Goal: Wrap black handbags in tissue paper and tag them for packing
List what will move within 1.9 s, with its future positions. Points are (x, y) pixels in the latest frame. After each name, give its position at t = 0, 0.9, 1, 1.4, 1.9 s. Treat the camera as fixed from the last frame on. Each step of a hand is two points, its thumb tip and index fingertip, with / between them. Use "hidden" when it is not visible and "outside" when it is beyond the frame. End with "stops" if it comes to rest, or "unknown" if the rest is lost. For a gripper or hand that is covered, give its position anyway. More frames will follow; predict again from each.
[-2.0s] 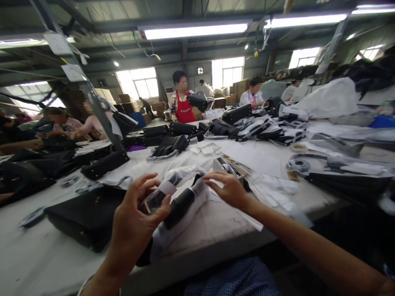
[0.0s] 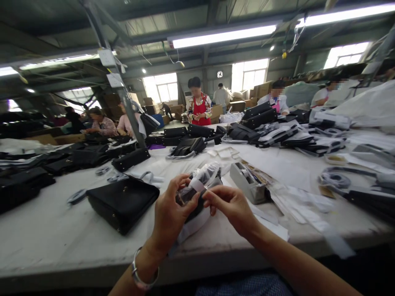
left hand: (197, 194)/(188, 176) (198, 201)/(193, 182) (198, 202)/(195, 184) (199, 205)/(199, 190) (198, 203)/(195, 190)
right hand: (206, 194)/(203, 200) (199, 197)/(196, 196) (198, 197)/(195, 193) (197, 197)/(197, 201) (195, 190)/(194, 197)

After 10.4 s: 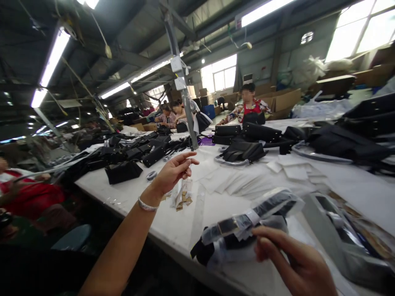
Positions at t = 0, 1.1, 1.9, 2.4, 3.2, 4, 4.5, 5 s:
brown hang tag with string: (260, 247) (274, 242) (239, 251) (231, 249) (232, 272) (213, 236) (218, 247) (229, 254)
left hand: (192, 162)/(195, 154) (273, 192)/(291, 188) (223, 231)/(227, 227) (225, 242)/(224, 238) (200, 224)/(203, 222) (205, 232)/(204, 244) (208, 251)/(206, 222) (199, 224)/(205, 221)
right hand: (262, 246)/(252, 236) (263, 243)/(253, 205) (238, 245)/(233, 251) (224, 236)/(221, 246) (232, 275)/(224, 270) (216, 240)/(212, 216) (221, 252)/(216, 234) (231, 256)/(224, 244)

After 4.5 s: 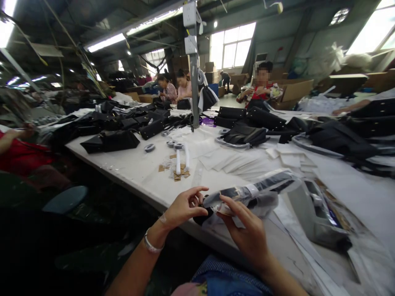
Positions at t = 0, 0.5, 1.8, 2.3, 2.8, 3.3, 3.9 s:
brown hang tag with string: (222, 209) (230, 215) (228, 222) (229, 225) (211, 211) (215, 200) (196, 199)
left hand: (211, 212)/(209, 191) (203, 191)/(206, 190) (215, 205)/(216, 202) (223, 193)/(220, 192) (204, 187)/(205, 175) (212, 203)/(213, 177) (186, 203)/(178, 188)
right hand: (223, 213)/(222, 198) (230, 217)/(226, 207) (233, 223)/(227, 212) (233, 226)/(227, 213) (214, 216)/(217, 196) (214, 202)/(218, 174) (217, 204)/(216, 187)

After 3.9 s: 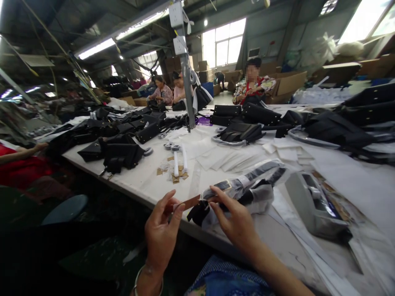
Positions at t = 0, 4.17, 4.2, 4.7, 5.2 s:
black handbag with white sheets and coiled strap: hidden outside outside (345, 221) (230, 195)
left hand: (181, 206)/(173, 191) outside/(392, 228) outside/(391, 220) unknown

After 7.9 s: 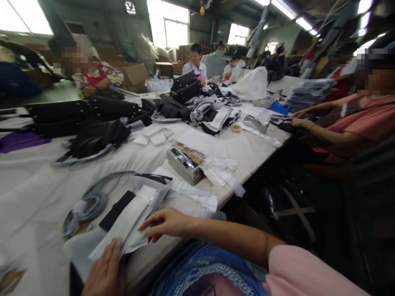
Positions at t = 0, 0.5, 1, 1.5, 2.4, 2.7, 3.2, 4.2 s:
black handbag with white sheets and coiled strap: (120, 222) (112, 233) (118, 235) (122, 232) (110, 227) (113, 227) (97, 228) (124, 233)
translucent wrapping strip: (139, 238) (167, 243) (194, 247) (194, 247) (195, 254) (196, 256) (190, 256) hidden
left hand: (122, 264)/(119, 242) (115, 262)/(116, 241) (123, 259)/(118, 239) (123, 258)/(119, 239) (122, 262)/(101, 254) (112, 266)/(100, 255) (98, 269)/(62, 274) (129, 262)/(134, 240)
right hand: (144, 234)/(139, 232) (130, 228)/(126, 229) (143, 193)/(139, 203) (162, 202)/(160, 182) (135, 255)/(136, 243) (161, 226)/(151, 224) (143, 257)/(136, 235) (107, 220)/(108, 216)

